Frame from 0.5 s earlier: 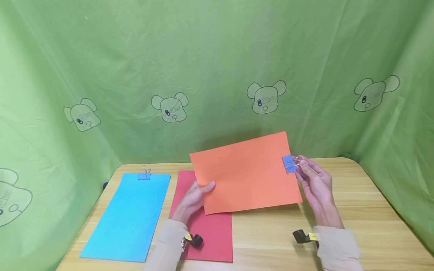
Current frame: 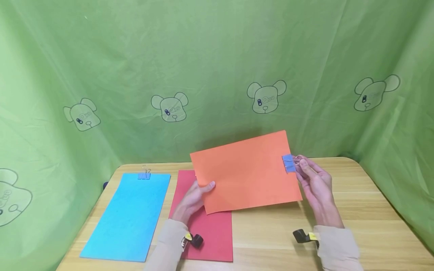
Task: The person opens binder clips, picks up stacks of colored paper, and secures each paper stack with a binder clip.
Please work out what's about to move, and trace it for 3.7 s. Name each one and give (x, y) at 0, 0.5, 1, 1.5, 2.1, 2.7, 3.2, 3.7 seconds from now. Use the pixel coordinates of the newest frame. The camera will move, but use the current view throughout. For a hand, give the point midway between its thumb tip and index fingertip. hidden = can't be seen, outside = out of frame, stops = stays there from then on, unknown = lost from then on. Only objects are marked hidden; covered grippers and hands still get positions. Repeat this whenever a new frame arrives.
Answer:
orange paper stack: (245, 172) (246, 173) (254, 182) (269, 201) (277, 217) (276, 220) (276, 218) (275, 215)
blue binder clip: (290, 163) (290, 163) (294, 164) (300, 172) (298, 180) (290, 181) (286, 177) (270, 170)
left hand: (227, 179) (228, 180) (231, 183) (238, 191) (254, 210) (260, 209) (260, 206) (258, 203)
right hand: (309, 159) (308, 160) (312, 160) (317, 164) (312, 169) (303, 169) (309, 166) (324, 160)

